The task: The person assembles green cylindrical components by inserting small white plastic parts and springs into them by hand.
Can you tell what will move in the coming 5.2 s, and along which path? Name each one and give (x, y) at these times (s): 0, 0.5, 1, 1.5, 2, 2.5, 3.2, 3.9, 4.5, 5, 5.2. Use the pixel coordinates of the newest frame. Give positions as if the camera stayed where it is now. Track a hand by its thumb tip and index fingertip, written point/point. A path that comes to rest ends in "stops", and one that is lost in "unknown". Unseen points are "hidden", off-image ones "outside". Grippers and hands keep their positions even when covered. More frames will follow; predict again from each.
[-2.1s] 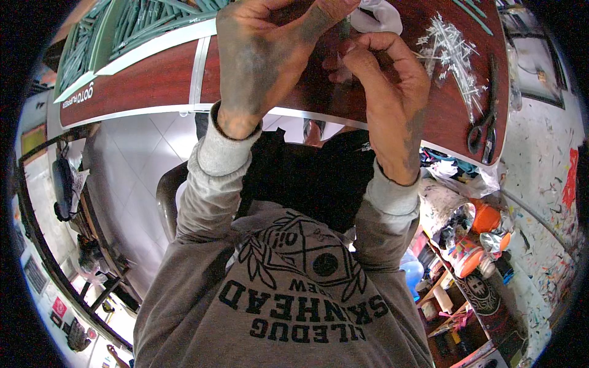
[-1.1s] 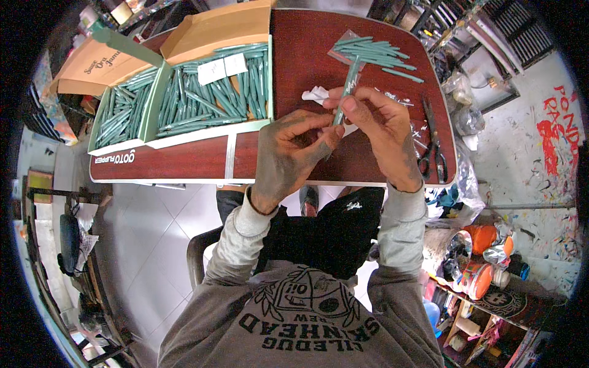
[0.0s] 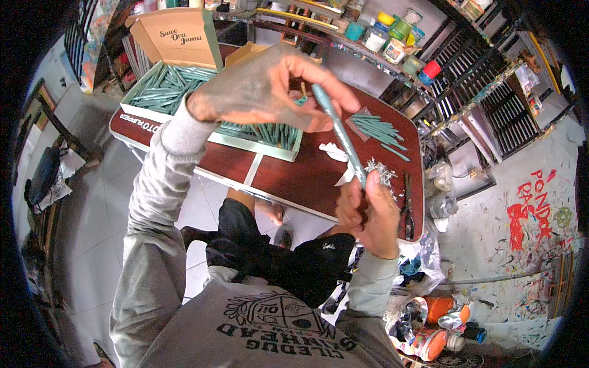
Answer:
green pen: (341, 136) (383, 145) (381, 145) (348, 160) (374, 153) (392, 155) (380, 164) (374, 179) (359, 177) (355, 200) (348, 191)
clear transfer film strip: (346, 147) (378, 157) (376, 159) (346, 174) (369, 162) (388, 163) (378, 171) (374, 188) (359, 187) (357, 211) (351, 200)
left hand: (324, 123)/(352, 105) (356, 137)/(373, 129) (362, 192)/(365, 181) (365, 121)/(369, 138) (334, 150)/(350, 154) (369, 181)/(375, 173) (400, 179)/(391, 186) (393, 150)/(394, 165) (368, 210)/(370, 197) (353, 165)/(359, 168) (348, 167)/(352, 165)
right hand: (379, 169)/(355, 202) (380, 179)/(356, 198) (377, 187)/(354, 204) (353, 197)/(337, 226) (368, 190)/(346, 217) (379, 189)/(359, 213) (371, 203)/(353, 232) (372, 212)/(354, 242) (372, 214)/(355, 245) (365, 232)/(350, 261) (363, 226)/(344, 244)

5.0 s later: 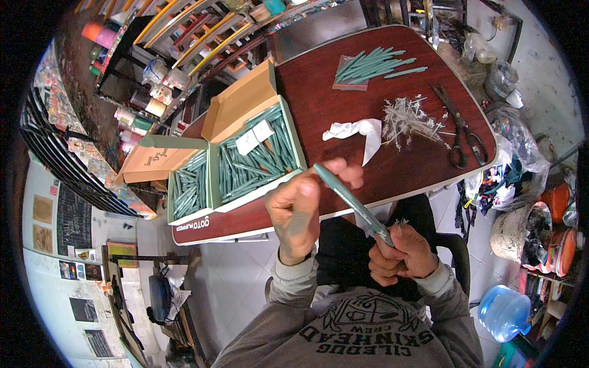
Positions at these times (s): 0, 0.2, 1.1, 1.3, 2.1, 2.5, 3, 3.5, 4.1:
green pen: (353, 202) (339, 198) (309, 188) (311, 187) (331, 212) (330, 215) (303, 184) (296, 171) (278, 153)
clear transfer film strip: (364, 213) (349, 206) hidden hidden (341, 228) (339, 234) (313, 206) (318, 213) (313, 214)
left hand: (300, 186)/(333, 163) (303, 188)/(320, 169) (316, 192)/(313, 176) (313, 193)/(313, 179) (303, 188)/(317, 174) (305, 179)/(318, 168) (276, 162)/(293, 153) (266, 143)/(285, 133) (251, 129)/(269, 121)
right hand: (398, 223)/(401, 260) (389, 219)/(382, 247) (325, 200)/(329, 189) (329, 203)/(330, 186) (336, 205)/(331, 191) (331, 205)/(331, 198) (329, 227)/(328, 220) (332, 240)/(330, 230) (333, 251)/(334, 243)

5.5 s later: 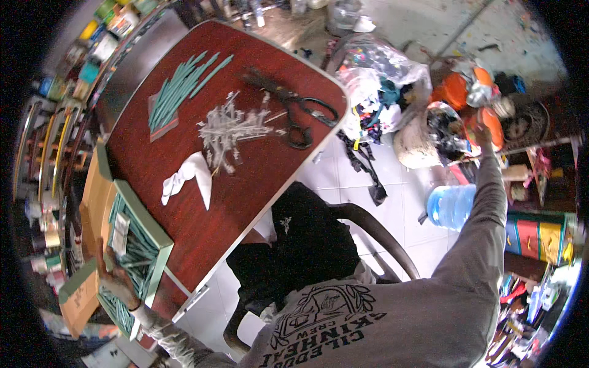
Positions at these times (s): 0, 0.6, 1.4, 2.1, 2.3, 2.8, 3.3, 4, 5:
green pen: (212, 75) (212, 75) (212, 75) (195, 95) (153, 142) (146, 208) (165, 167) (167, 167) (138, 182)
white cloth: (191, 171) (203, 167) (173, 181) (148, 194) stops
clear transfer film strip: hidden hidden hidden hidden hidden hidden hidden (221, 95) (158, 144)
left hand: (109, 256)/(103, 244) (192, 167)/(184, 151) (145, 144)/(127, 138) (183, 150)/(185, 139) (160, 154)/(196, 140) (144, 209)/(163, 200) (176, 169)/(191, 165) (190, 169)/(197, 159) (156, 170)/(163, 159)
right hand: (459, 122)/(464, 119) (385, 72)/(397, 43) (173, 173)/(169, 162) (206, 93)/(201, 88) (178, 132)/(166, 124) (200, 206)/(199, 197) (245, 128)/(242, 115) (232, 102)/(232, 99) (200, 172)/(196, 162)

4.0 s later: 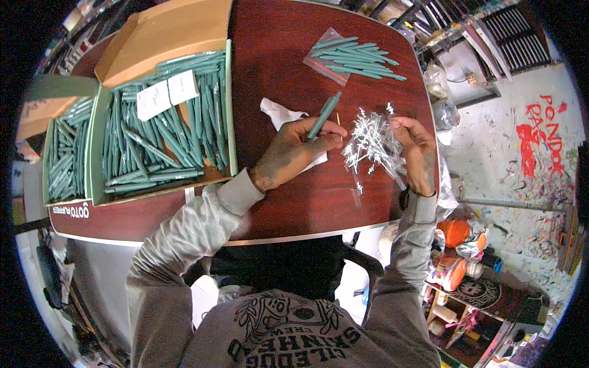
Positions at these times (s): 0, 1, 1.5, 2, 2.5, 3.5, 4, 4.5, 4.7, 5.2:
green pen: (324, 115) (296, 92) (293, 94) (326, 137) (308, 119) (294, 106) (286, 107) (307, 116) (309, 118) (285, 106)
white cloth: (283, 115) (283, 115) (351, 109) (384, 103) (460, 180) (388, 153) (292, 176) (284, 157) (278, 175) (280, 201)
clear transfer film strip: (391, 114) (358, 98) (380, 89) (363, 137) (342, 189) (324, 191) (314, 200) hidden hidden hidden
left hand: (340, 142)/(345, 138) (326, 110)/(331, 105) (329, 115)/(333, 100) (325, 140)/(337, 127) (339, 146)/(343, 139) (337, 162)/(319, 67) (337, 158)/(315, 50) (327, 154)/(314, 47) (324, 151)/(314, 48) (330, 150)/(315, 142)
right hand: (394, 129)/(393, 125) (326, 145)/(331, 134) (384, 119)/(375, 114) (439, 110)/(431, 102) (528, 183)/(513, 172) (416, 135)/(403, 113) (387, 152)/(351, 136) (347, 149)/(352, 126) (344, 137)/(347, 132) (348, 137)/(350, 145)

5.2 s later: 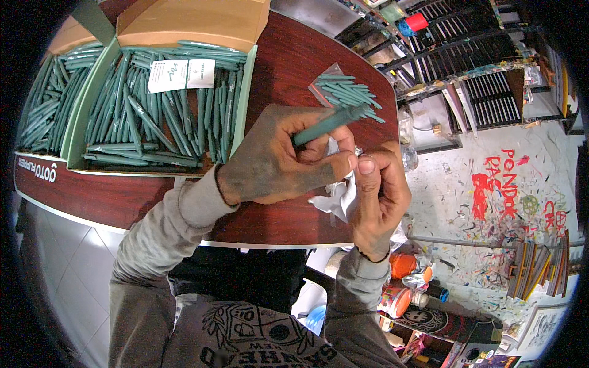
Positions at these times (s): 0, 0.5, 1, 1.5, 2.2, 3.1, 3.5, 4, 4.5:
green pen: (330, 124) (340, 134) (342, 165) (362, 225) (326, 202) (312, 227) (239, 214) (91, 171) (247, 249)
white cloth: (339, 195) (330, 201) hidden hidden (308, 220) (311, 230) (316, 233) (278, 145) (306, 160)
clear transfer film strip: hidden hidden hidden hidden hidden (327, 241) (292, 242) (187, 173) (351, 231)
left hand: (349, 167)/(335, 159) (343, 172)/(333, 159) (336, 186)/(327, 169) (339, 221)/(337, 202) (326, 221)/(321, 208) (315, 244)/(309, 231) (250, 255)/(250, 254) (146, 205)/(154, 203) (289, 242)/(280, 216)
right hand: (361, 161)/(357, 168) (351, 166)/(345, 173) (345, 179)/(348, 173) (362, 224)/(366, 213) (353, 238)/(358, 228) (346, 249)/(354, 241) (350, 251)/(357, 248) (329, 125)/(331, 108) (358, 230)/(361, 223)

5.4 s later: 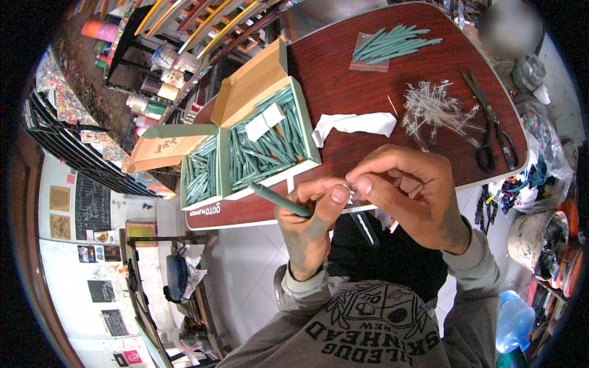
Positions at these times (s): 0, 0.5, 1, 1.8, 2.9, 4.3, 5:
green pen: (280, 200) (272, 213) (274, 216) (281, 226) (277, 225) (276, 247) (258, 216)
clear transfer film strip: (361, 221) (348, 236) (346, 242) (352, 240) (348, 233) (352, 224) (330, 226)
left hand: (336, 194)/(335, 184) (346, 204)/(336, 192) (351, 211)/(344, 198) (363, 211)/(356, 198) (346, 207)/(341, 200) (321, 203)/(319, 199) (315, 198)/(310, 183)
right hand: (369, 183)/(361, 181) (371, 202)/(370, 197) (376, 216)/(377, 201) (375, 217)/(380, 199) (368, 213)/(366, 199) (356, 201)/(362, 192) (388, 96)/(390, 92)

